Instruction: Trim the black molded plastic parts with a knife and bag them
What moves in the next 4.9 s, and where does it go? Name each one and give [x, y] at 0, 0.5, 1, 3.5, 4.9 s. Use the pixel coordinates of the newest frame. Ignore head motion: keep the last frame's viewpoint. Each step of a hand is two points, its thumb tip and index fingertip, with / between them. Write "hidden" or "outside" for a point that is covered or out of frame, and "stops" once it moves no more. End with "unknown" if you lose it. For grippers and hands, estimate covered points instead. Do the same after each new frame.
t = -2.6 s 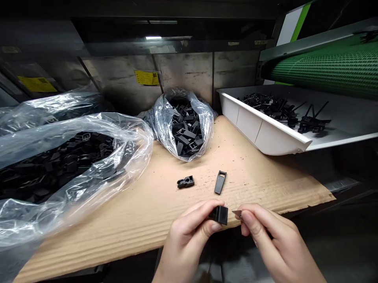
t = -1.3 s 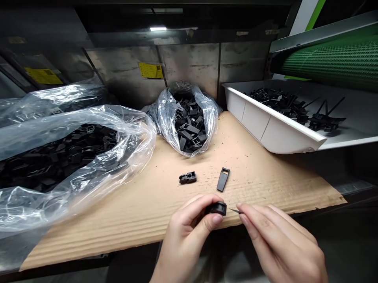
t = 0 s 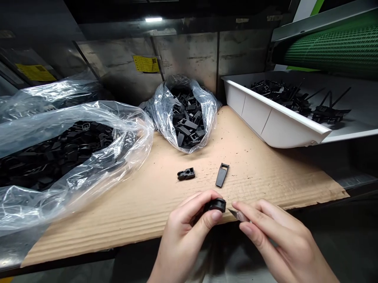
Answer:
slim metal trimming knife: [239, 215] [235, 212] [241, 206] [237, 218] [253, 197]
chunky black plastic clip: [216, 206] [218, 209] [221, 214] hidden hidden
chunky black plastic clip: [186, 175] [186, 175] [186, 175] [219, 207] [229, 227]
left hand: [220, 209]/[225, 203] [223, 215]/[230, 208] [223, 218]/[232, 216] [226, 214]/[230, 210] [231, 241]/[240, 220]
right hand: [245, 224]/[230, 212] [240, 220]/[231, 223] [247, 212]/[236, 206] [241, 226]/[224, 207] [236, 196]/[240, 210]

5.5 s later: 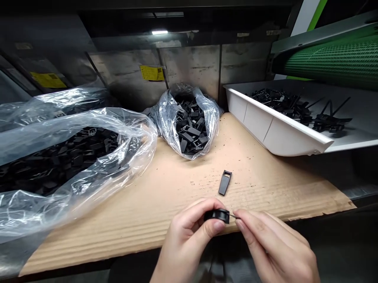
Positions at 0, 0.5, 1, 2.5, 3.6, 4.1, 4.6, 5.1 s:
slim metal trimming knife: [236, 217] [237, 234] [240, 231] [242, 227] [259, 237] [247, 224] [238, 214] [231, 207]
chunky black plastic clip: [218, 215] [223, 225] [219, 215] [232, 232] [225, 232] hidden hidden hidden
flat black plastic lever: [224, 183] [224, 183] [224, 183] [224, 183] [224, 183] [224, 183] [218, 204] [215, 207]
left hand: [224, 217]/[228, 213] [228, 224]/[236, 227] [224, 219]/[231, 220] [227, 235]/[243, 229] [229, 240]/[235, 231] [205, 164]/[197, 170] [215, 211]/[220, 198] [216, 209]/[220, 207]
right hand: [242, 225]/[235, 218] [234, 240]/[238, 271] [244, 242]/[228, 225] [250, 226]/[254, 252] [240, 223]/[239, 224] unknown

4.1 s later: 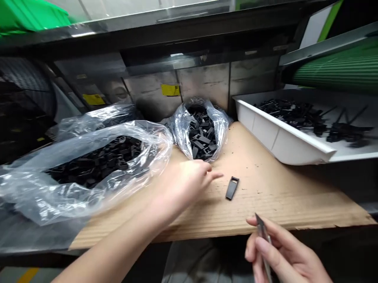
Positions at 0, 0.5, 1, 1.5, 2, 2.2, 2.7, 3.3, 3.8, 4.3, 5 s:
slim metal trimming knife: [251, 225] [244, 216] [237, 210] [236, 209] [246, 191] [235, 191] [250, 204] [230, 252] [232, 216] [235, 212] [232, 220]
flat black plastic lever: [232, 188] [226, 206] [223, 208] [224, 206] [224, 208] [224, 209] [211, 199] [216, 209] [219, 209] stops
left hand: [214, 169]/[207, 173] [223, 213]/[228, 201] [223, 210]/[227, 208] [222, 209]/[228, 208] [223, 209]/[228, 208] [222, 211]/[227, 210] [205, 199]/[212, 190] [216, 205]/[217, 186] [218, 212]/[228, 209] [218, 214]/[226, 219] [216, 216]/[225, 213]

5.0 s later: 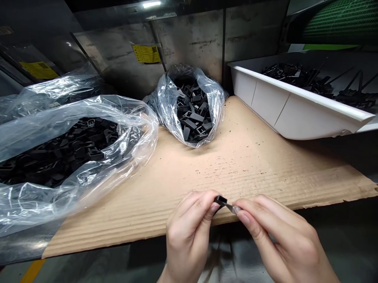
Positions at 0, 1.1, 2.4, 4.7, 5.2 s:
slim metal trimming knife: [234, 209] [224, 212] [240, 207] outside outside
flat black plastic lever: [219, 202] [216, 218] [215, 215] hidden hidden
left hand: [215, 207]/[227, 204] [211, 201]/[218, 234] [208, 201]/[216, 233] unknown
right hand: [243, 213]/[234, 211] [228, 212]/[226, 236] [240, 218]/[224, 217] outside unknown

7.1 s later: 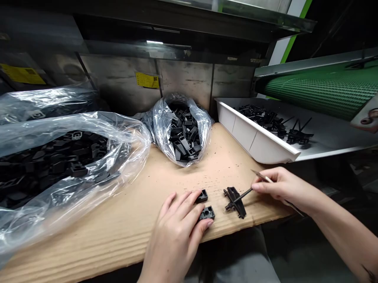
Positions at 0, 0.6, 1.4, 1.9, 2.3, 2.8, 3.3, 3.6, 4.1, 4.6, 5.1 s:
slim metal trimming knife: [278, 191] [282, 185] [258, 202] [238, 217] [250, 215] [237, 212] [258, 205] [250, 217] [236, 212] [236, 213] [235, 216]
black plastic sprue: [237, 200] [245, 174] stops
chunky black plastic clip: [206, 215] [221, 211] [225, 208] [226, 210] [227, 212] [228, 212] [234, 223] [221, 205] [221, 212] [222, 212] [224, 214]
left hand: [205, 220]/[208, 209] [220, 217]/[222, 205] [224, 213]/[235, 201] [227, 216]/[235, 209] [226, 216]/[236, 203] [223, 219]/[233, 203] [237, 227]/[238, 221] [220, 205]/[217, 197] [224, 214]/[229, 211] [224, 215]/[228, 208] [227, 216]/[236, 213]
right hand: [249, 191]/[255, 198] [269, 185]/[266, 172] unknown

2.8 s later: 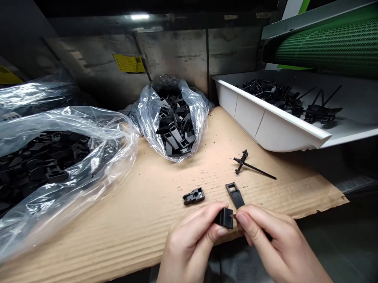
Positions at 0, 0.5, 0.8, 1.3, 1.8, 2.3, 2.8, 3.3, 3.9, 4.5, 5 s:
slim metal trimming knife: [236, 217] [264, 208] [253, 224] [235, 219] [235, 219] [233, 223] [235, 227] [238, 238] [252, 238] [245, 230] [256, 231]
chunky black plastic clip: [224, 219] [230, 237] [214, 214] [216, 219] [217, 219] [218, 225] [222, 228] [226, 233] [226, 227] stops
left hand: [220, 225]/[231, 208] [233, 246]/[236, 231] [211, 216]/[211, 201] [220, 221]/[226, 217] [219, 222]/[224, 214] [222, 225]/[234, 225] [225, 227]/[241, 226] [228, 235]/[246, 235] [224, 232]/[239, 221] [231, 232]/[241, 240] [225, 234]/[234, 223]
right hand: [235, 217]/[245, 248] [247, 206]/[245, 216] [258, 233]/[243, 222] [242, 228]/[233, 224] [242, 228]/[233, 222] [237, 228]/[230, 238] [241, 229]/[236, 250] [237, 238]/[244, 273] [257, 247]/[236, 223] [248, 236]/[241, 224] [262, 234]/[256, 254]

